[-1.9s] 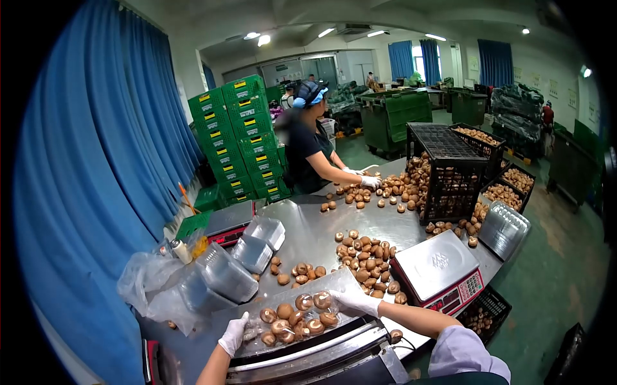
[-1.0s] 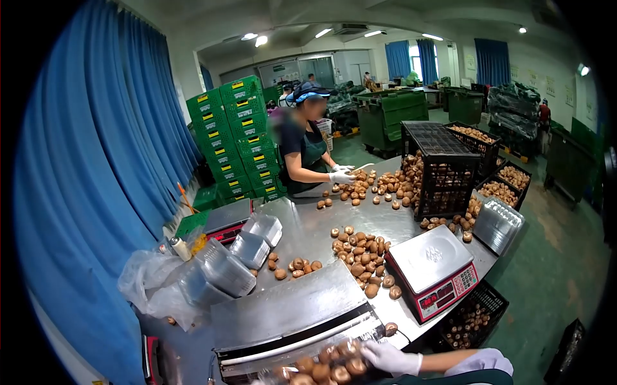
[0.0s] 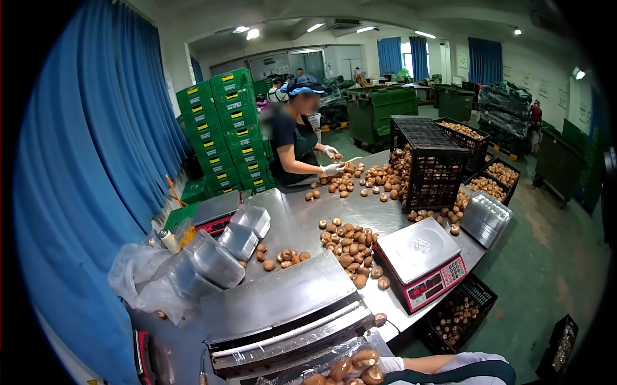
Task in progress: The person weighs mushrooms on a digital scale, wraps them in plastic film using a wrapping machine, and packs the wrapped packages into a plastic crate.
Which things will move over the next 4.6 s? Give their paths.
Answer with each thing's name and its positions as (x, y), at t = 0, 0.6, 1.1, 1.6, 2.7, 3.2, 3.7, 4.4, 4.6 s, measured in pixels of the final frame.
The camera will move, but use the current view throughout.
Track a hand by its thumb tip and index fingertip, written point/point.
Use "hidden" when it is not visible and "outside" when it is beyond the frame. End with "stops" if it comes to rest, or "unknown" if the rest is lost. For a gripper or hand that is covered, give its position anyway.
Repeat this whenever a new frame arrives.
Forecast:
film-wrapped tray of mushrooms: hidden (341, 379) outside outside outside hidden hidden hidden hidden
empty clear plastic tray: (488, 218) (488, 218) (488, 218) (488, 218) (488, 218) (488, 218) (491, 207) (487, 210) (466, 193)

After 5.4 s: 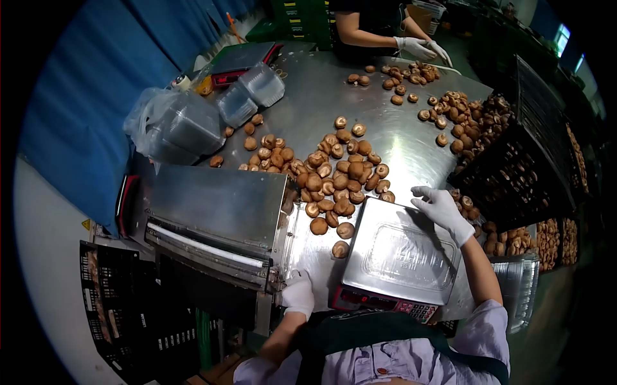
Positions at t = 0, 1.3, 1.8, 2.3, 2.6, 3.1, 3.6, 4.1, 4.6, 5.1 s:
brown mushroom: hidden hidden (331, 199) (423, 214) (470, 319) hidden hidden hidden hidden hidden
handful of brown mushrooms: (330, 207) (330, 207) (330, 207) (330, 207) (330, 207) (330, 207) (330, 207) (330, 207) (337, 200) (333, 186)
left hand: (308, 289)/(301, 273) (336, 228)/(315, 213) (335, 227)/(314, 212) (334, 226)/(315, 211) (333, 227)/(315, 210) (333, 225)/(315, 210) (332, 225)/(307, 213) (307, 203)/(317, 205) (311, 192)/(320, 188) (341, 191)/(311, 178)
right hand: (413, 202)/(413, 192) (353, 204)/(343, 196) (329, 201)/(330, 195) (433, 217)/(429, 204) (479, 318)/(476, 320) (472, 324)/(468, 326) (475, 223)/(468, 219) (373, 151)/(369, 161) (339, 174)/(337, 159) (339, 187)/(334, 158)

